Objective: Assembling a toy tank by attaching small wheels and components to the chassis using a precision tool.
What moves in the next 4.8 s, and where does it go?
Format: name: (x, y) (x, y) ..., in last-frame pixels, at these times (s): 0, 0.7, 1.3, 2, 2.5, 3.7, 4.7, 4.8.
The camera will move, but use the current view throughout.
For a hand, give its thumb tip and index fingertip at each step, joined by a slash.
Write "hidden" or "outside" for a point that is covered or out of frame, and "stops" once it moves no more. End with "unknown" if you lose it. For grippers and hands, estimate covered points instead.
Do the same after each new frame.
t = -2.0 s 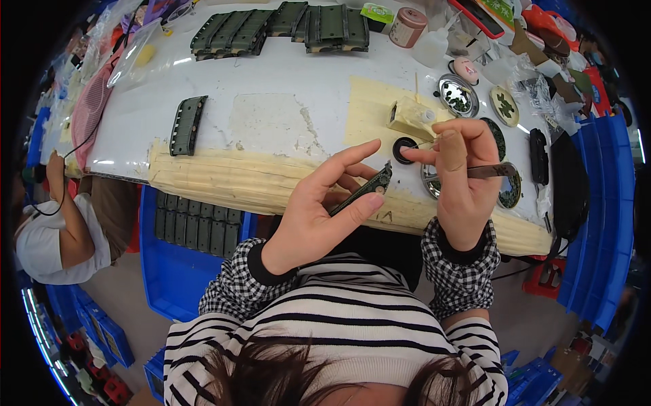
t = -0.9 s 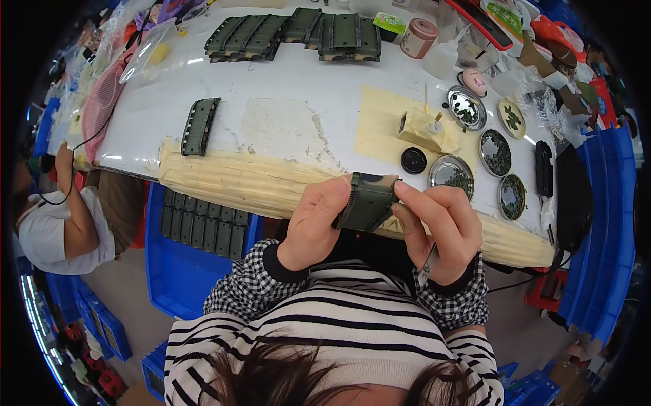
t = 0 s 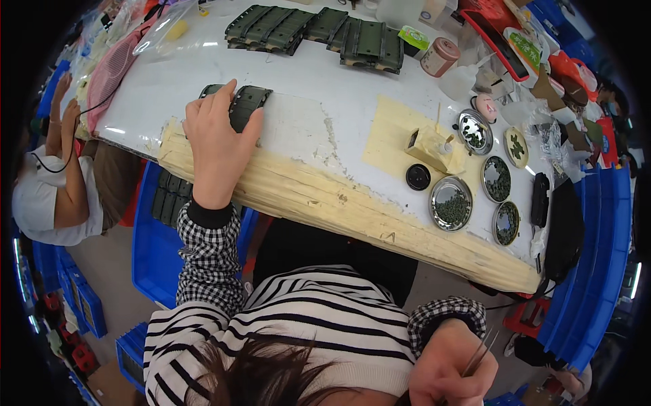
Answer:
green camouflage tank chassis: (368, 43) (368, 50) (304, 87) (303, 169) (351, 189) (386, 207) (382, 201) (380, 200)
metal tweezers: (476, 360) (462, 345) (492, 288) (490, 225) (487, 219) (459, 235) (452, 231) (453, 232)
left hand: (253, 110)/(233, 82) (399, 39)/(370, 19) (318, 68)/(326, 60) (278, 158)/(293, 120) (357, 170)/(360, 131) (387, 185)/(392, 205) (381, 188)/(387, 201) (379, 188)/(382, 202)
right hand: outside outside (516, 307)/(494, 272) (473, 209)/(470, 205) (469, 203)/(467, 200) (454, 225)/(425, 208) (436, 218)/(418, 201) (435, 218)/(418, 201)

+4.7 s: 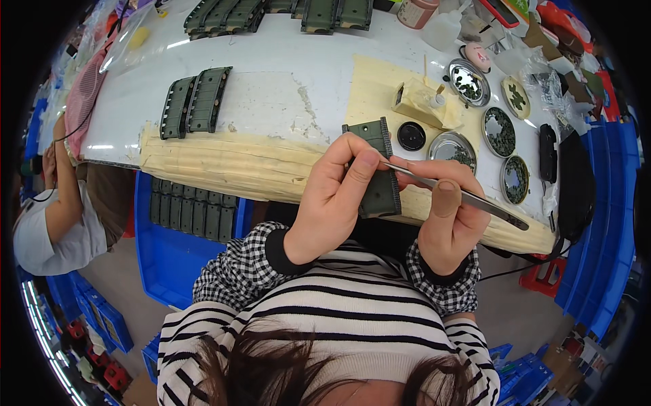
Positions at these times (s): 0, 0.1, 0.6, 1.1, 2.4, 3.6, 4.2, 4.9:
green camouflage tank chassis: (373, 168) (372, 168) (365, 162) (316, 166) (339, 155) (343, 154) (343, 155) (347, 160)
metal tweezers: (456, 195) (457, 195) (445, 181) (484, 174) (461, 218) (439, 232) (435, 232) (454, 232)
left hand: (367, 154)/(378, 168) (366, 155)/(372, 169) (344, 147)/(356, 160) (321, 173)/(315, 117) (334, 132)/(346, 121) (340, 130)/(350, 120) (337, 134)/(350, 121) (347, 148)/(362, 136)
right hand: (435, 181)/(412, 163) (434, 181)/(412, 163) (418, 167)/(395, 158) (463, 157)/(445, 152) (440, 207)/(418, 189) (408, 216)/(404, 194) (407, 216)/(406, 195) (420, 217)/(417, 197)

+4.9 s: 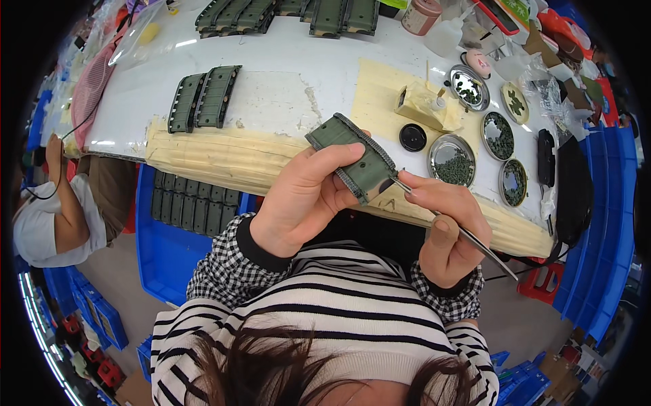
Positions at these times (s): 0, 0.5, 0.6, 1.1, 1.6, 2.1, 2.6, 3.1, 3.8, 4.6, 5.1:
green camouflage tank chassis: (351, 158) (354, 161) (353, 159) (363, 155) (362, 155) (360, 156) (348, 138) (372, 155) (384, 165) (397, 177) (394, 175)
metal tweezers: (454, 227) (445, 240) (444, 240) (453, 242) (451, 241) (448, 239) (498, 178) (494, 172) (501, 186) (474, 193) (471, 192)
left hand: (351, 147)/(366, 136) (351, 148)/(367, 139) (353, 145)/(368, 136) (358, 142)/(379, 131) (358, 143)/(376, 132) (356, 142)/(373, 132) (362, 141)/(364, 113) (375, 145)/(386, 141) (388, 152)/(397, 164) (388, 149)/(395, 178) (387, 148)/(396, 178)
right hand: (420, 212)/(418, 194) (405, 221)/(409, 202) (406, 221)/(411, 199) (414, 230)/(421, 204) (412, 236)/(418, 203) (412, 229)/(417, 200) (476, 161)/(477, 156) (471, 158)/(470, 155) (473, 165)/(470, 162) (441, 182)/(429, 171) (436, 181)/(423, 171)

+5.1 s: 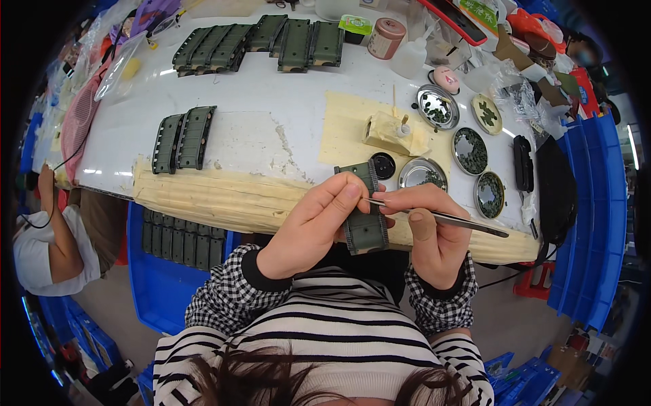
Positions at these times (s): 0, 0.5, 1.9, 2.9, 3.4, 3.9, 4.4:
green camouflage tank chassis: (362, 207) (358, 209) (351, 198) (320, 167) (322, 167) (324, 168) (327, 171)
metal tweezers: (437, 216) (432, 219) (448, 209) (418, 233) (414, 232) (406, 247) (427, 243)
left hand: (353, 181)/(364, 209) (348, 181)/(362, 209) (345, 185)/(366, 172) (304, 159)/(290, 126) (307, 160)/(293, 127) (307, 162)/(295, 127) (304, 161)/(308, 124)
right hand: (402, 210)/(389, 200) (398, 211)/(385, 202) (434, 197)/(409, 189) (384, 221)/(374, 209) (374, 219)/(368, 206) (360, 232)/(363, 214) (410, 241)/(393, 209)

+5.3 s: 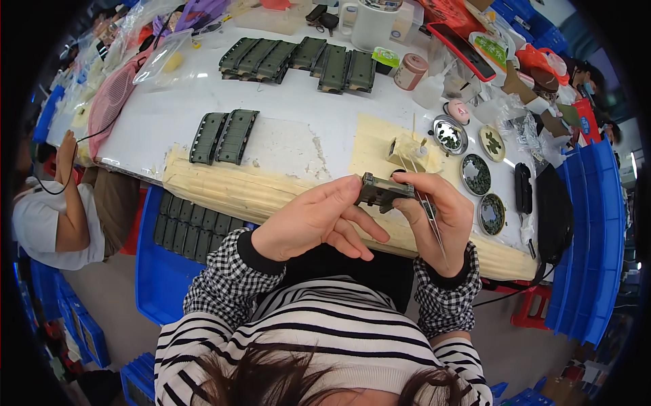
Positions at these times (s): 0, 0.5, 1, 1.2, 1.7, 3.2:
green camouflage tank chassis: (386, 191) (392, 229) (362, 210) (368, 204) (356, 202) (349, 200)
metal tweezers: (426, 208) (440, 228) (463, 182) (468, 171) (477, 151) (490, 171)
left hand: (352, 176)/(377, 194) (350, 215)/(368, 181) (364, 239)/(372, 203) (372, 209)/(378, 190) (364, 205)/(367, 179) (356, 203)/(343, 151)
right hand: (394, 201)/(401, 177) (398, 230)/(402, 205) (495, 177)/(493, 168) (472, 165)/(476, 163) (468, 162)/(473, 166) (481, 168)/(483, 164)

